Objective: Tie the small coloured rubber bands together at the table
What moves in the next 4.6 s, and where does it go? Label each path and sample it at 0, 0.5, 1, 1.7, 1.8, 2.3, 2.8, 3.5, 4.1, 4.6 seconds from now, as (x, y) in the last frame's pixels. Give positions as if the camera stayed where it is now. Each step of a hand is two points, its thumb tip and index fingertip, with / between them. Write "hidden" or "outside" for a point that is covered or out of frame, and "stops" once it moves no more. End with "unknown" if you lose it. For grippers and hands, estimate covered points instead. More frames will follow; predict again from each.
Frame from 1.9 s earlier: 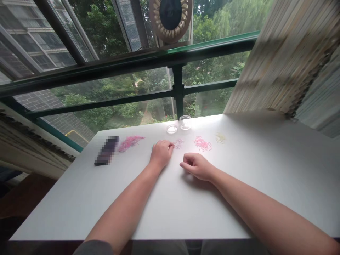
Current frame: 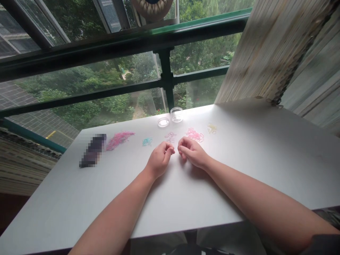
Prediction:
left hand: (173, 148)/(173, 151) (174, 149)/(175, 153) (173, 149)/(174, 152) (175, 151)/(176, 153) (176, 151)/(177, 153) (176, 152)/(178, 152) (176, 154)/(177, 155) (176, 153)/(175, 154) (174, 153)/(171, 155) (173, 154)/(170, 157)
right hand: (179, 149)/(180, 150) (178, 151)/(178, 152) (179, 155)/(179, 154) (179, 153)/(182, 155) (179, 153)/(182, 155) (180, 152)/(184, 154) (180, 155)/(183, 156) (178, 154)/(178, 153) (177, 153)/(179, 154) (175, 155)/(179, 156)

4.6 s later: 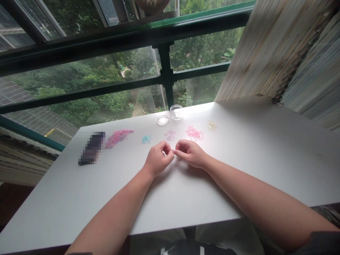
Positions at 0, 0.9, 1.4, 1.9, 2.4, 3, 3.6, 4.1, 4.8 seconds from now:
small pink rubber band: (174, 152) (176, 152) (176, 150) (175, 150) (175, 151) (175, 151) (174, 150) (174, 148) (169, 133)
left hand: (172, 152)/(169, 155) (177, 154)/(176, 154) (176, 153)/(175, 152) (174, 152)/(174, 153) (173, 152)/(173, 152) (174, 153)/(172, 153) (173, 152)/(172, 152) (170, 150)/(170, 151) (166, 134)/(168, 134)
right hand: (175, 153)/(179, 154) (178, 155)/(179, 153) (179, 153)/(180, 152) (177, 153)/(178, 151) (177, 152)/(179, 152) (177, 153)/(178, 150) (177, 150)/(177, 151) (179, 148)/(179, 147) (180, 146)/(181, 145)

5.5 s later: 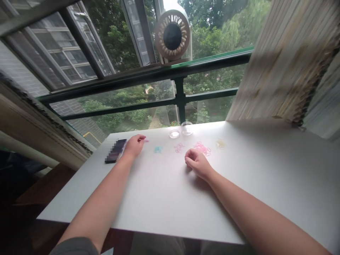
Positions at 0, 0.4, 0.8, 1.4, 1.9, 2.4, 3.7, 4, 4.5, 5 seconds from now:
small yellow rubber band: hidden hidden hidden hidden hidden hidden hidden hidden (183, 149) (187, 159)
left hand: (143, 141)/(145, 138) (130, 159)/(131, 156) (133, 154)/(130, 157) (131, 155)/(128, 159) (158, 156)/(158, 158) (179, 164)/(178, 167) (142, 176)/(142, 179) (143, 173)/(143, 176) (181, 151)/(180, 153) (184, 160)/(183, 161)
right hand: (186, 159)/(187, 159) (184, 162)/(185, 164) (184, 162)/(185, 164) (183, 162)/(185, 164) (182, 163)/(182, 163) (179, 166)/(180, 168) (143, 146)/(140, 144) (141, 160)/(144, 162) (183, 151)/(183, 150) (188, 156)/(188, 155)

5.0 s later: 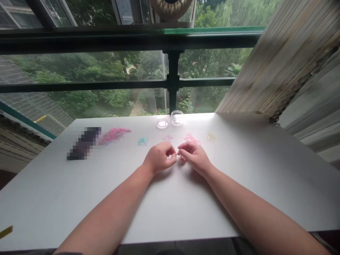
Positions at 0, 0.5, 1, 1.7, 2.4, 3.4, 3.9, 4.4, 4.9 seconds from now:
right hand: (179, 151)/(179, 149) (179, 152)/(180, 153) (179, 152)/(180, 155) (179, 154)/(181, 156) (180, 156)/(180, 158) (180, 155)/(181, 157) (180, 160)/(180, 161) (182, 161)/(182, 162) (185, 162)/(186, 162)

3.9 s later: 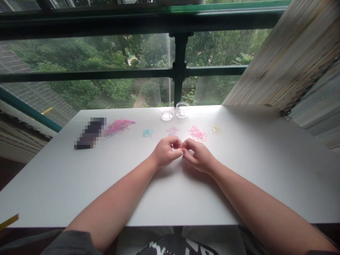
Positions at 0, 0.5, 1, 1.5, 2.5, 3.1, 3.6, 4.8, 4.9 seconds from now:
small yellow rubber band: (183, 148) (183, 148) (184, 146) (185, 148) (184, 146) (185, 146) (184, 146) (199, 135) (213, 128)
right hand: (185, 152)/(185, 153) (187, 153)/(187, 153) (190, 153)/(191, 154) (190, 153)/(190, 154) (187, 148)/(187, 149) (187, 145)/(187, 148) (185, 151)/(184, 147) (202, 137)/(200, 138) (214, 130)/(212, 130)

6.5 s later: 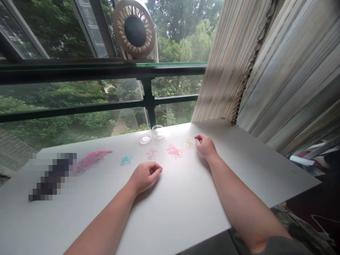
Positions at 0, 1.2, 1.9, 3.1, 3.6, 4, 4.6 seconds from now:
small pink rubber band: hidden hidden (100, 166) (159, 165) (162, 171) (159, 171) (158, 170)
left hand: (160, 170)/(162, 172) (140, 159)/(142, 159) (99, 167)/(99, 166) (157, 164)/(159, 163) (158, 174)/(162, 171) (156, 173)/(158, 170) (156, 173)/(157, 173)
right hand: (197, 141)/(195, 140) (169, 162)/(176, 166) (169, 163)/(176, 167) (160, 173)/(162, 173) (164, 171)/(162, 172) (160, 173)/(160, 173) (161, 173)/(162, 174)

